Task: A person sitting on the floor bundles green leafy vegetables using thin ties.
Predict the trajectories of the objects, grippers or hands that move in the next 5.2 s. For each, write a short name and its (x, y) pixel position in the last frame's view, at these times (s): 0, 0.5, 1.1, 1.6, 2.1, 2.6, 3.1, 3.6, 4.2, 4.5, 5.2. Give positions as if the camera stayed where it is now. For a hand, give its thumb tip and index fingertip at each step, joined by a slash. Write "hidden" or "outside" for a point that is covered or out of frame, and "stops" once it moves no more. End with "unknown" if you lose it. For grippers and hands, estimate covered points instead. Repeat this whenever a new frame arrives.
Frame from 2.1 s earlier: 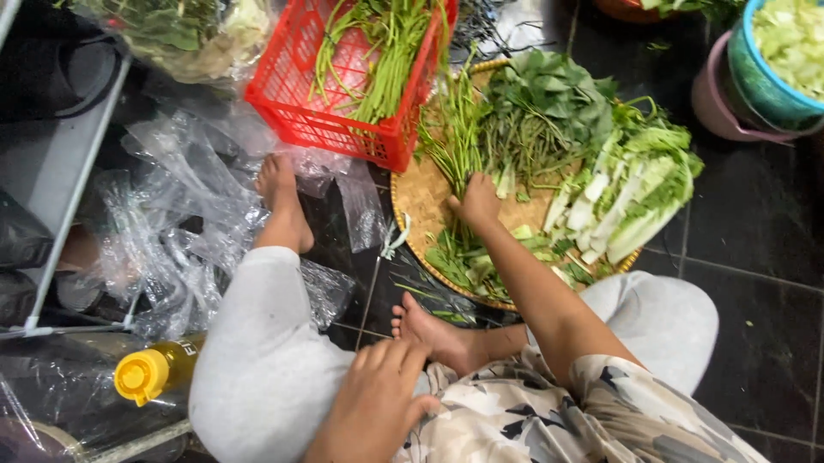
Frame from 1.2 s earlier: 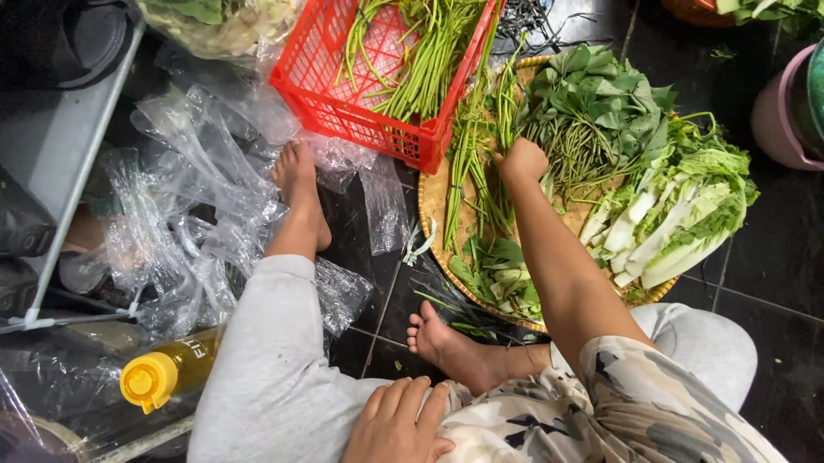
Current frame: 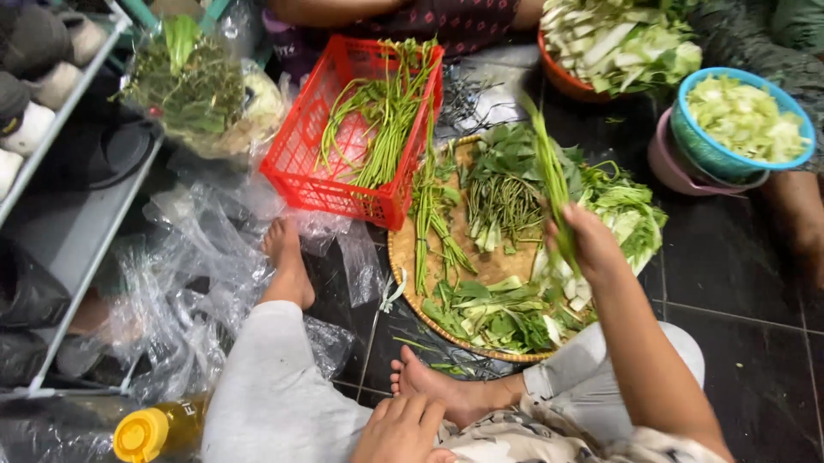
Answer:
small bundle of green stalks: (554, 186) (684, 361) (681, 408) (679, 413) (671, 413) (688, 422) (690, 421) (686, 421) (686, 427) (686, 425) (686, 384)
short dark tie: hidden hidden (671, 406) (669, 411) (660, 410) (674, 418) (675, 419) (671, 415) (667, 429) (669, 425) (674, 429)
left hand: (452, 461)/(439, 417) outside/(561, 455) (658, 404)/(684, 393) (660, 411)/(661, 406) (636, 400)/(636, 399) (664, 414)/(658, 412) (661, 415)/(667, 415) (662, 416)/(659, 410) (664, 455)/(666, 447) (652, 430)/(657, 435) (672, 424)/(668, 424)
right hand: (558, 210)/(543, 210) (671, 398)/(681, 391) (683, 420)/(684, 399) (684, 425)/(681, 416) (684, 430)/(686, 426) (683, 430)/(687, 433) (688, 436)/(696, 440) (679, 417)/(682, 419) (671, 432)/(672, 429) (662, 434)/(672, 432) (661, 438)/(664, 437)

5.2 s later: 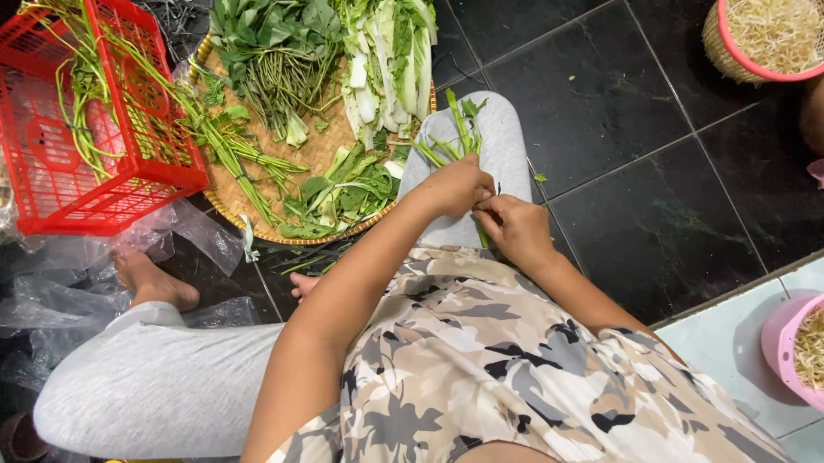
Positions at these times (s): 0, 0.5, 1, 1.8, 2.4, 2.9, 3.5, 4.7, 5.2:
small bundle of green stalks: (466, 154) (468, 165) (470, 180) (470, 179) (471, 177) (470, 182) (469, 180) (445, 178) (277, 107)
short dark tie: (489, 195) (480, 198) (473, 194) (472, 186) (474, 185) (473, 190) (470, 188) (446, 177) (284, 111)
left hand: (487, 193)/(491, 194) (487, 210)/(490, 197) (470, 189)/(461, 183) (472, 186)/(464, 181) (472, 190)/(471, 189) (472, 193)/(472, 189) (469, 192)/(470, 190) (620, 395)/(656, 409) unknown
right hand: (478, 213)/(480, 210) (480, 212)/(485, 215) (478, 206)/(476, 202) (472, 190)/(472, 184) (484, 187)/(484, 188) (481, 190)/(481, 191) (475, 187)/(478, 189) (452, 197)/(451, 194) (288, 141)/(305, 108)

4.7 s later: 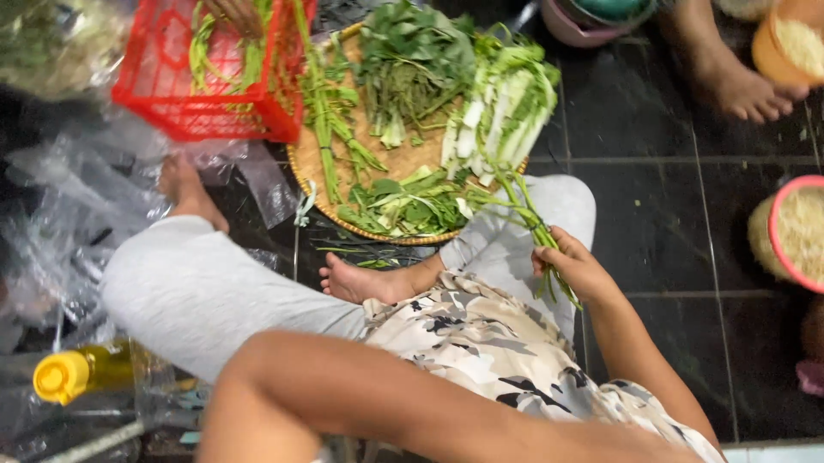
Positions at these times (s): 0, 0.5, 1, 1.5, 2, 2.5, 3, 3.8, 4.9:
small bundle of green stalks: (537, 229) (430, 106) (320, 99) (334, 93) (320, 28) (323, 112) stops
large bunch of green stalks: (328, 122) (328, 122) (328, 122) (334, 108) (325, 39) (321, 105) stops
thin black tie: hidden hidden hidden hidden hidden hidden (354, 240) (386, 182) (427, 219)
short dark tie: (538, 229) (434, 112) hidden hidden hidden hidden hidden hidden hidden
right hand: (536, 248)/(535, 244) (430, 137)/(447, 118) (312, 137)/(333, 126) (316, 135)/(347, 119) (303, 57)/(330, 26) (343, 187)/(341, 191) (370, 241)/(372, 238) (405, 253)/(410, 247) (426, 234)/(429, 233)

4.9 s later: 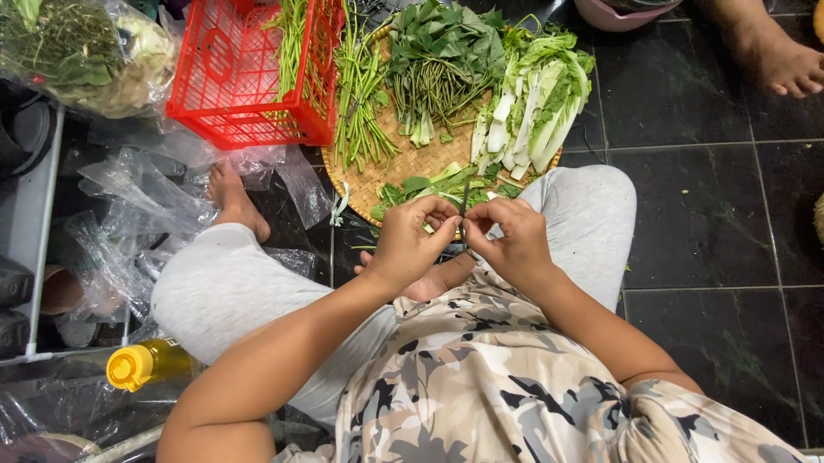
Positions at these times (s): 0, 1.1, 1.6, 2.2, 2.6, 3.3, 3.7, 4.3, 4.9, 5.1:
bunch of dark green leafy stems: (448, 54) (448, 54) (448, 54) (448, 54) (448, 54) (448, 54) (445, 41) (442, 47) (438, 46) (425, 40)
thin black tie: (465, 206) (624, 224) (550, 219) (586, 220) (593, 242) hidden hidden hidden hidden hidden
thin black tie: hidden (228, 98) (384, 232) (403, 279) stops
left hand: (457, 220)/(458, 214) (282, 153)/(271, 148) (395, 266)/(391, 259) (537, 257)/(553, 220) (578, 279)/(596, 240) (358, 224)/(337, 218) (369, 217)/(343, 205) stops
right hand: (465, 220)/(467, 220) (625, 237)/(625, 236) (569, 229)/(569, 223) (589, 248)/(611, 236) (678, 259)/(690, 243) (453, 77)/(454, 72) (451, 62)/(459, 61) (422, 91)/(456, 69) (447, 79)/(466, 62) (408, 75)/(427, 64)

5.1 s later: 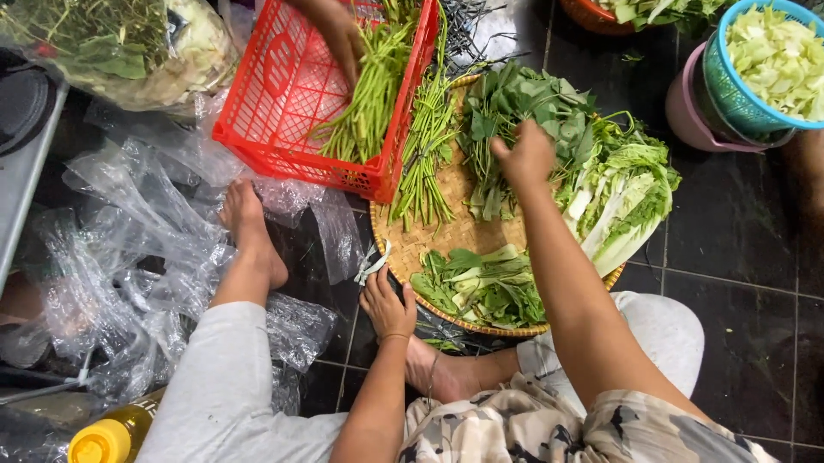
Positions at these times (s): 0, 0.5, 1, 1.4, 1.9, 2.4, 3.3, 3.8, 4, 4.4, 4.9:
bunch of dark green leafy stems: (521, 116) (510, 112) (583, 41) (551, 112) (565, 108) (603, 85) outside (709, 397) stops
thin black tie: hidden hidden hidden hidden hidden hidden (662, 406) (705, 407) (709, 411) (683, 425) outside
left hand: (409, 285)/(386, 265) (410, 285)/(387, 266) (405, 285)/(387, 267) (407, 286)/(385, 266) (408, 286)/(388, 267) (407, 288)/(385, 271) (612, 397)/(626, 373) (608, 401)/(606, 389) (594, 396)/(594, 389) (595, 399)/(596, 394) (657, 436)/(650, 430)
right hand: (490, 144)/(513, 139) (515, 140)/(526, 127) (566, 100)/(573, 99) (532, 153)/(564, 148) (563, 135)/(565, 136) (609, 115)/(609, 124) outside/(823, 408) (634, 450)/(659, 417) (685, 436)/(689, 421) (672, 416)/(679, 419) (709, 457)/(710, 456)

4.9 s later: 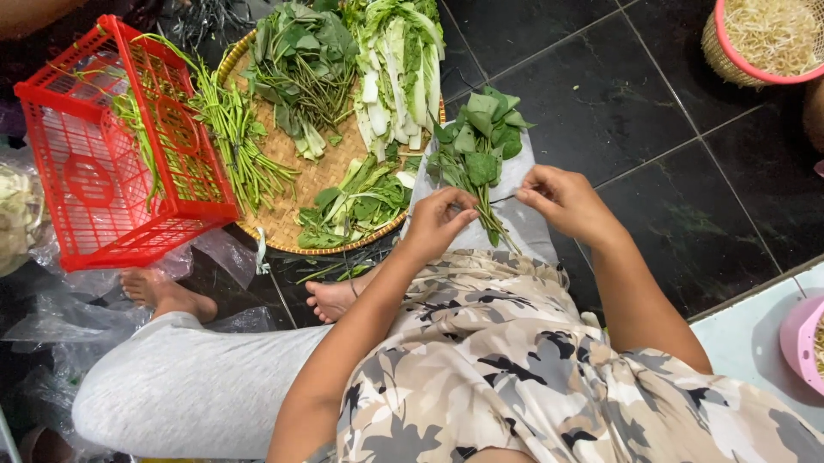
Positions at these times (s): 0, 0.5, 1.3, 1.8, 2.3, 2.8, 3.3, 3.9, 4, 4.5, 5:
thin black tie: (496, 202) (472, 193) (479, 193) (489, 192) (487, 196) (502, 201) (481, 202) (488, 198) stops
left hand: (480, 214)/(473, 213) (487, 205)/(486, 181) (472, 198)/(471, 196) (479, 200)/(484, 193) (465, 196)/(472, 190) (459, 203)/(466, 203) (462, 201)/(466, 198) (461, 221)/(456, 206) (464, 219)/(459, 208) (446, 207)/(445, 212) (444, 211)/(444, 211)
right hand: (518, 199)/(524, 198) (474, 190)/(474, 188) (488, 193)/(486, 184) (494, 183)/(496, 180) (501, 196)/(505, 191) (534, 198)/(539, 197) (584, 231)/(605, 205) (500, 193)/(499, 190) (507, 193)/(504, 189) (518, 186)/(514, 188) (518, 184)/(520, 179)

